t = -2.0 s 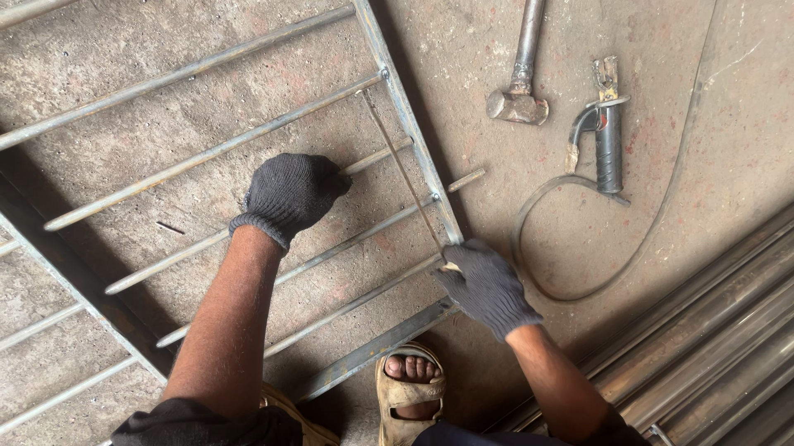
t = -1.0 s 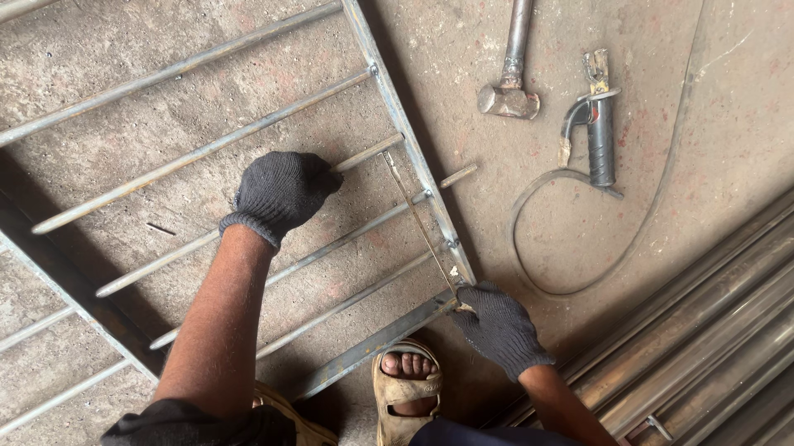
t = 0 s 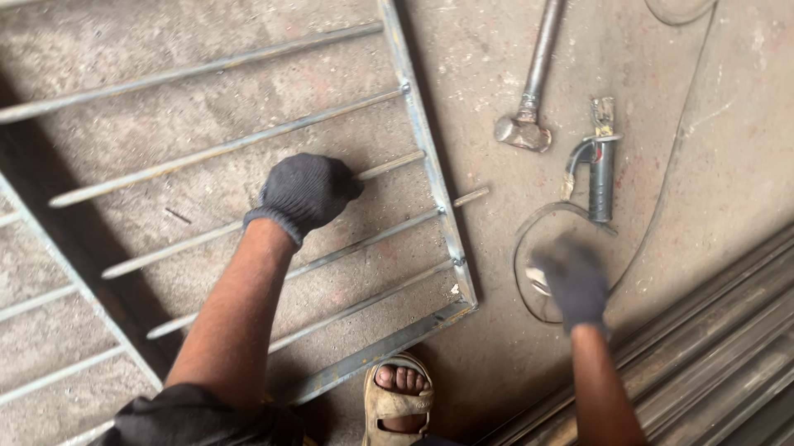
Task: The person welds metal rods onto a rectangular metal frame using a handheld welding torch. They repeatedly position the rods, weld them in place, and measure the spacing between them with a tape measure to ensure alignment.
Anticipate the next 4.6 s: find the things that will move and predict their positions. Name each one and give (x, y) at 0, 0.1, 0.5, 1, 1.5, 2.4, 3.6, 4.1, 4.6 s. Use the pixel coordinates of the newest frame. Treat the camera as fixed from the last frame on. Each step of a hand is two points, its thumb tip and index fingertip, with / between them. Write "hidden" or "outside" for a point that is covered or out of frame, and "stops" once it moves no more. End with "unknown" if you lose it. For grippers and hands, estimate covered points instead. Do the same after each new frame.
small white and blue tape measure: (538, 279) (561, 271) stops
black-handled welding electrode holder with cable: (602, 164) (602, 164) (598, 159) (565, 170) (544, 180) (475, 208) (474, 209) (474, 208) (493, 202)
right hand: (534, 258)/(555, 251) (566, 207)/(628, 192) (570, 170)/(594, 178) (543, 188)/(573, 179) (521, 196)/(545, 182) (471, 238)/(495, 204) (472, 236)/(497, 205) (473, 234)/(501, 203) (492, 229)/(510, 197)

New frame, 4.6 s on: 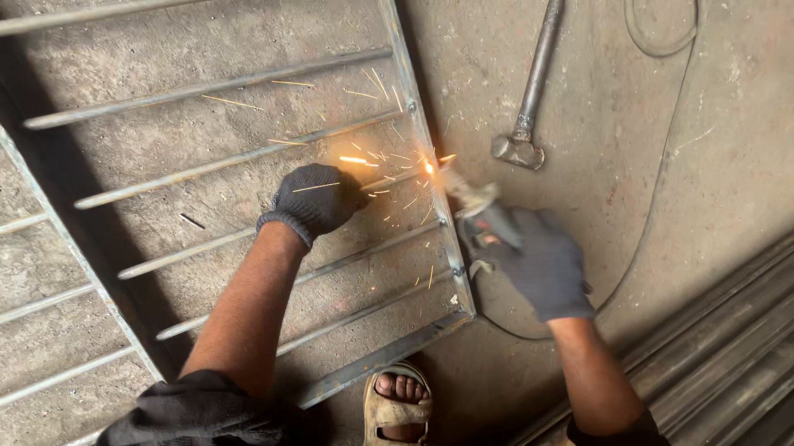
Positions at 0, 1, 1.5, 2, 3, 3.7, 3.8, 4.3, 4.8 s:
black-handled welding electrode holder with cable: (491, 217) (536, 219) (540, 218) (589, 220) (620, 184) (597, 188) stops
left hand: (363, 205)/(354, 202) (367, 197)/(345, 196) (364, 200)/(340, 197) (364, 189)/(347, 187) (371, 197)/(353, 176) unknown
right hand: (489, 243)/(506, 213) (516, 253)/(561, 211) (515, 254)/(568, 209) (576, 210)/(573, 219) (566, 158)/(610, 165) outside outside outside outside

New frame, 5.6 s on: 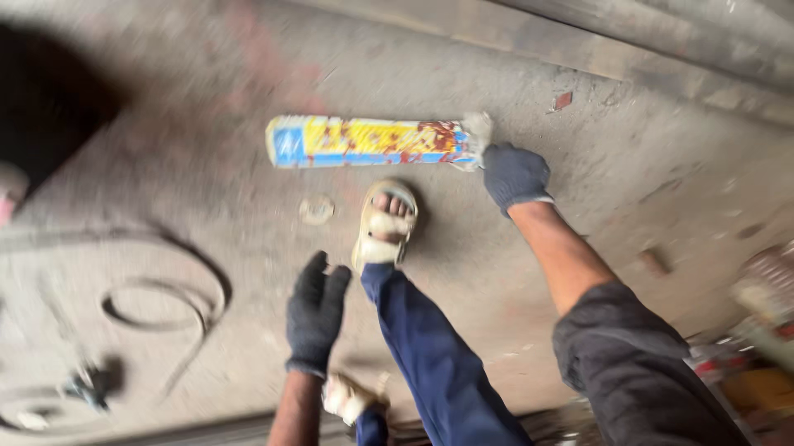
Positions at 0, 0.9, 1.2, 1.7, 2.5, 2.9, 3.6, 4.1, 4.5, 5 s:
black-handled welding electrode holder with cable: (87, 387) (87, 387) (87, 387) (87, 387) (87, 387) (87, 387) (78, 386) (116, 373) (134, 355) (58, 431)
left hand: (348, 260)/(323, 242) outside outside unknown
right hand: (494, 155)/(495, 155) outside outside unknown

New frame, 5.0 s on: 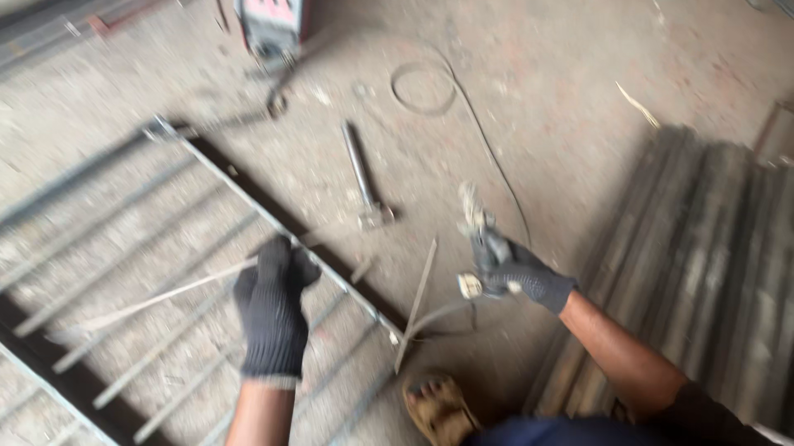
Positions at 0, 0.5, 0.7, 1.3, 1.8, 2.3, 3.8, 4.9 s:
black-handled welding electrode holder with cable: (484, 243) (464, 260) (444, 262) (440, 281) (445, 289) (434, 285) (329, 170) (326, 169)
thin grey welding electrode rod: (186, 289) (236, 218) (271, 244) (244, 282) (244, 277) (255, 282) (266, 120) (263, 122)
left hand: (275, 245)/(289, 239) (278, 213)/(277, 197) (275, 250)/(264, 239) (307, 269)/(280, 272) (308, 274)/(279, 268) (295, 287)/(275, 280) (248, 376)/(191, 365) (253, 381)/(193, 363)
right hand: (481, 274)/(470, 250) (476, 298)/(462, 260) (454, 295)/(435, 267) (457, 315)/(433, 281) (462, 328)/(438, 289) (447, 322)/(431, 291) (316, 221)/(332, 142) (313, 218)/(317, 159)

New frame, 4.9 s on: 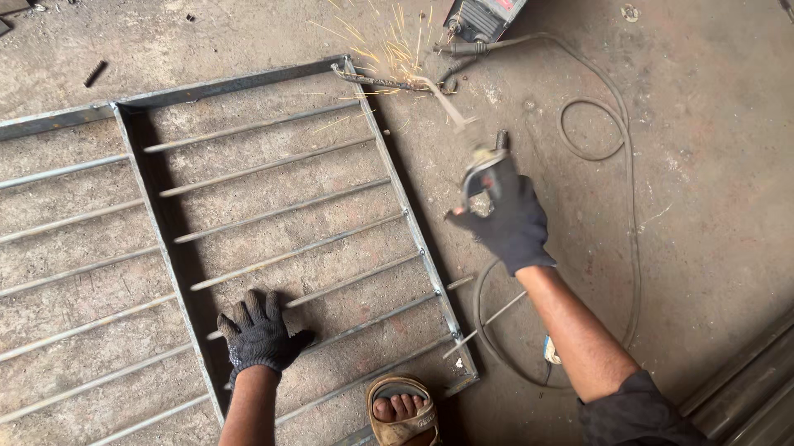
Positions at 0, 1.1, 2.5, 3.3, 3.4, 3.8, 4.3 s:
small white and blue tape measure: (552, 351) (552, 351) (552, 351) (552, 351) (553, 347) (487, 326) (455, 300)
black-handled welding electrode holder with cable: (489, 173) (466, 181) (615, 303) (598, 321) stops
thin grey welding electrode rod: (444, 102) (425, 113) (606, 226) (590, 229) stops
left hand: (315, 335)/(272, 291) (316, 338)/(276, 292) (307, 338)/(263, 296) (314, 334)/(266, 295) (314, 330)/(270, 292) (445, 310)/(453, 323) (427, 292)/(438, 301)
right hand: (453, 214)/(488, 160) (440, 225)/(481, 161) (585, 325)/(632, 293) (530, 338)/(548, 344) (529, 344)/(553, 331) (470, 311)/(481, 286) (442, 318)/(444, 280)

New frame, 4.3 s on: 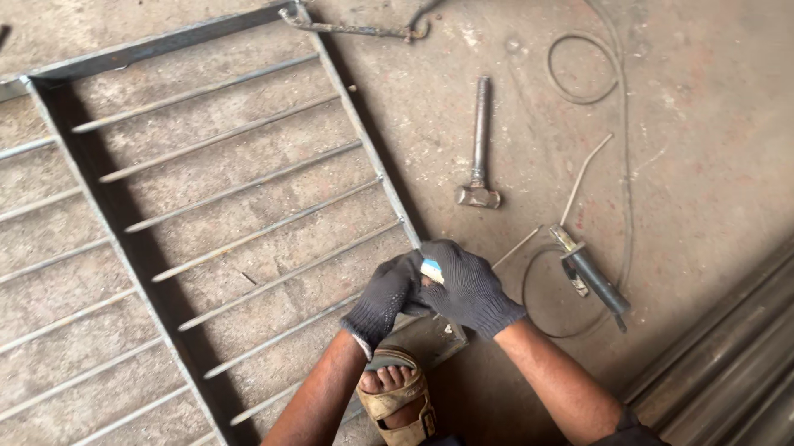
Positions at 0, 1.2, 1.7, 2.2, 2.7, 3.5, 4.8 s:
small white and blue tape measure: (432, 270) (481, 308) (439, 297) (419, 280) (418, 276) (430, 272) (416, 271)
left hand: (409, 259)/(422, 266) (268, 190)/(263, 185) (272, 189)/(260, 190) (269, 192)/(261, 190) (270, 192)/(260, 189) (268, 191)/(260, 178) (278, 188)/(268, 186)
right hand: (425, 284)/(425, 245) (473, 319)/(473, 296) (425, 308)/(434, 297) (410, 291)/(417, 274) (408, 287)/(416, 276) (422, 282)/(422, 269) (403, 280)/(413, 269)

